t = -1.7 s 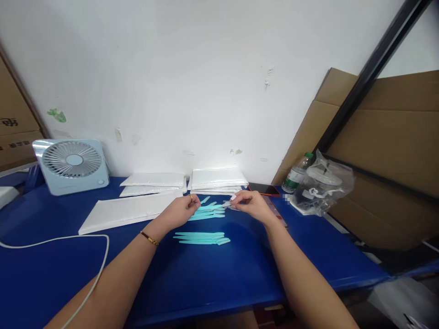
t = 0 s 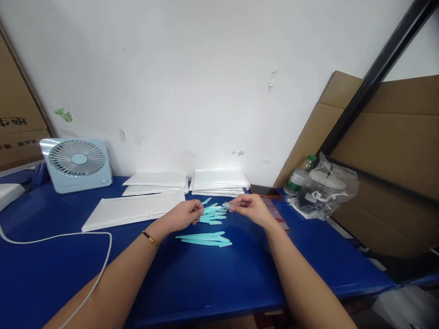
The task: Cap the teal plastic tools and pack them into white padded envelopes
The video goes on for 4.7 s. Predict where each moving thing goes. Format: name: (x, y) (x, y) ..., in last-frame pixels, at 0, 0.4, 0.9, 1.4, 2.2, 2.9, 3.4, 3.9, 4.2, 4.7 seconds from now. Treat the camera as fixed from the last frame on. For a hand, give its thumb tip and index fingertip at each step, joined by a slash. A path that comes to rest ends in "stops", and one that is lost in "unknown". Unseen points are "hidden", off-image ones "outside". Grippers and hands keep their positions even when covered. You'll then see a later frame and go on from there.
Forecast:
teal plastic tool: (205, 239) (205, 239) (209, 238) (211, 215) (208, 210) (208, 211) (209, 211) (208, 215) hidden hidden
teal plastic tool: (202, 235) (202, 235) (202, 235) (202, 235) (202, 235) (202, 235) (202, 235) (202, 235) (210, 233) (210, 209)
small clear plastic cap: (228, 206) (219, 210) hidden hidden hidden hidden hidden hidden hidden hidden
small clear plastic cap: hidden hidden (230, 206) (233, 205) (223, 207) (224, 208) (220, 210) hidden hidden hidden
small clear plastic cap: hidden hidden hidden hidden hidden hidden hidden hidden (232, 212) (230, 202)
left hand: (207, 210)/(201, 216) (211, 212)/(205, 219) (206, 234)/(204, 232) (206, 221)/(204, 224) (206, 213)/(200, 219) (206, 213)/(199, 218) (206, 215)/(202, 219) (204, 220)/(204, 217) (207, 234)/(203, 235) (207, 212)/(202, 215)
right hand: (233, 209)/(230, 204) (223, 215)/(221, 210) (237, 208)/(234, 207) (235, 209)/(235, 208) (228, 212)/(226, 215) (230, 210)/(228, 213) (225, 213)/(222, 217) (234, 206)/(229, 204) (236, 213)/(235, 212) (235, 203)/(235, 202)

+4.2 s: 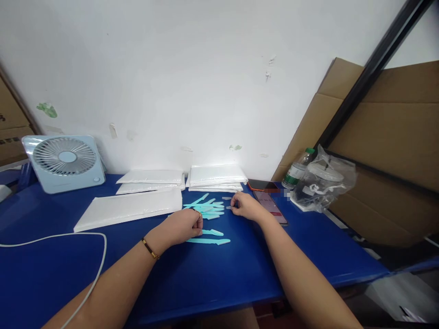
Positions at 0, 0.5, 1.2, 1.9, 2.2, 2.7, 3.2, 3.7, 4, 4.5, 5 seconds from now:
teal plastic tool: (204, 232) (203, 207) (199, 208) (198, 208) (200, 207) hidden hidden hidden hidden hidden hidden
teal plastic tool: (205, 241) (205, 241) (205, 241) (205, 241) (205, 241) (207, 241) (209, 205) (208, 203) (209, 203) hidden hidden
small clear plastic cap: (230, 207) (227, 198) (222, 201) (220, 203) (215, 204) hidden hidden hidden hidden hidden hidden
small clear plastic cap: (226, 198) hidden hidden hidden hidden (228, 198) (229, 199) (232, 191) (225, 195) hidden hidden
left hand: (204, 231)/(200, 232) (203, 209)/(199, 211) (198, 212)/(197, 212) (200, 210)/(197, 211) (199, 212)/(197, 214) (207, 244)/(205, 239) (207, 215)/(204, 219) (206, 206)/(201, 210) (205, 208)/(201, 210) (200, 220)/(195, 202) (199, 223)/(201, 217)
right hand: (234, 208)/(232, 207) (233, 199)/(232, 198) (227, 205)/(226, 205) (226, 206)/(225, 206) (223, 208)/(221, 206) (232, 200)/(232, 201) (231, 199)/(229, 200) (234, 188)/(233, 186) (229, 193)/(228, 192) (218, 216)/(219, 213) (219, 222)/(211, 212)

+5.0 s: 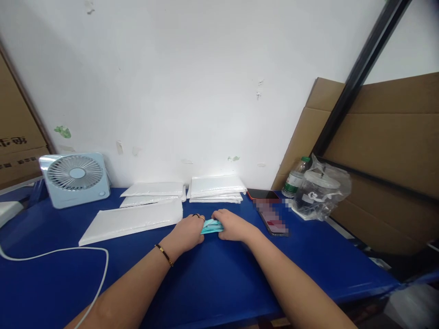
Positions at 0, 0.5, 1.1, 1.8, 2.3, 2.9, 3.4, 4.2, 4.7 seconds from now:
bunch of teal plastic tools: (211, 226) (203, 226) (192, 227) (186, 232) (192, 228) (205, 244) (188, 228) (193, 225) (192, 250)
left hand: (200, 234)/(203, 228) (202, 227)/(205, 220) (209, 229)/(216, 221) (200, 224)/(204, 219) (215, 233)/(222, 226) (210, 226)/(208, 233) (184, 196)/(198, 185) (208, 206)/(208, 199) (195, 202)/(197, 211)
right hand: (221, 233)/(212, 223) (213, 208)/(211, 195) (213, 244)/(212, 243) (208, 212)/(205, 204) (209, 256)/(210, 254) (206, 261)/(202, 259) (194, 247)/(196, 243) (198, 237)/(202, 239) (194, 264)/(197, 261)

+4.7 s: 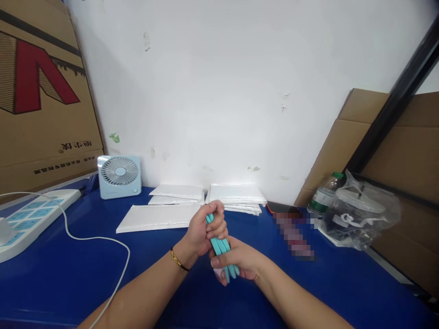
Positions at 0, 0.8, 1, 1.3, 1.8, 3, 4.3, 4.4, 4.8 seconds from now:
white padded envelope: (160, 217) (160, 219) (169, 218) (183, 219) (203, 232) (194, 236) (237, 221) (237, 217) (224, 229)
bunch of teal plastic tools: (221, 247) (242, 221) (242, 218) (236, 223) hidden (244, 223) hidden hidden hidden
left hand: (217, 206)/(220, 215) (179, 234)/(182, 204) (186, 224)/(190, 209) (196, 227)/(202, 213) (218, 241)/(223, 231) (225, 237)/(226, 230) (232, 249)/(227, 198) (237, 249)/(233, 201) (245, 277)/(247, 236)
right hand: (213, 267)/(215, 264) (236, 233)/(237, 233) (237, 233)/(239, 234) (245, 231)/(246, 232) (245, 238)/(240, 223) (264, 199)/(245, 200) (269, 196)/(268, 207) (266, 197)/(266, 209) (253, 222)/(258, 230)

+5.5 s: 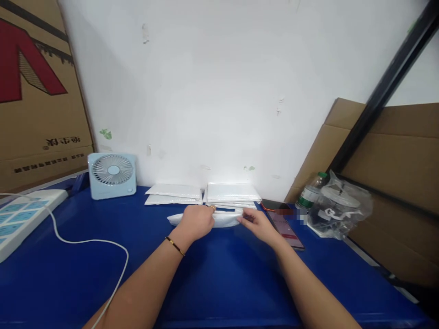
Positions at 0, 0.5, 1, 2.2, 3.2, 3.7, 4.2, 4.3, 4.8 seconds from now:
white padded envelope: (207, 218) (173, 189) (174, 187) (180, 187) stops
white padded envelope: (233, 192) (233, 192) (230, 190) (228, 190) (210, 212) (190, 203) (161, 182) (164, 180) (195, 199)
bunch of teal plastic tools: hidden hidden hidden hidden (243, 225) (226, 224) (221, 225) (220, 225) (212, 234)
left hand: (210, 216)/(212, 214) (180, 195)/(176, 184) (192, 204)/(183, 190) (216, 215)/(212, 181) (186, 205)/(203, 196) (167, 194)/(184, 177) (144, 167)/(140, 145) (146, 177)/(147, 155) (174, 212)/(180, 189)
right hand: (239, 219)/(239, 221) (196, 183)/(199, 186) (251, 187)/(252, 189) (253, 177)/(254, 179) (248, 243)/(236, 214) (224, 232)/(220, 215) (226, 232)/(221, 217) (226, 232)/(221, 218) (223, 239)/(217, 221)

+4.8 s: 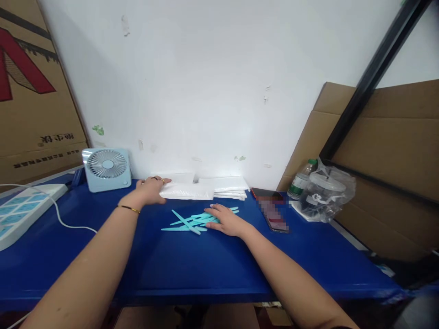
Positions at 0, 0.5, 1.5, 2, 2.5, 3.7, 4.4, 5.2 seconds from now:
white padded envelope: (184, 189) (183, 199) (173, 205) stops
bunch of teal plastic tools: (199, 220) (210, 220) (208, 231) stops
teal plastic tool: hidden hidden hidden (207, 221) (222, 204) (216, 204) (221, 205) (196, 209)
small clear plastic cap: hidden hidden hidden hidden hidden (223, 219) (230, 212) (230, 212)
left hand: (163, 201)/(170, 180) (192, 237)/(199, 215) (184, 208)/(190, 201) (194, 216)/(198, 216) (195, 216)/(195, 217) (202, 218)/(202, 220) (196, 216)/(200, 214) (196, 211)/(197, 207)
right hand: (209, 223)/(205, 209) (235, 227)/(229, 209) (228, 211)/(224, 211) (218, 223)/(218, 219) (237, 208)/(237, 209) (221, 219)/(222, 217) (236, 209)/(238, 209) (243, 217)/(243, 214)

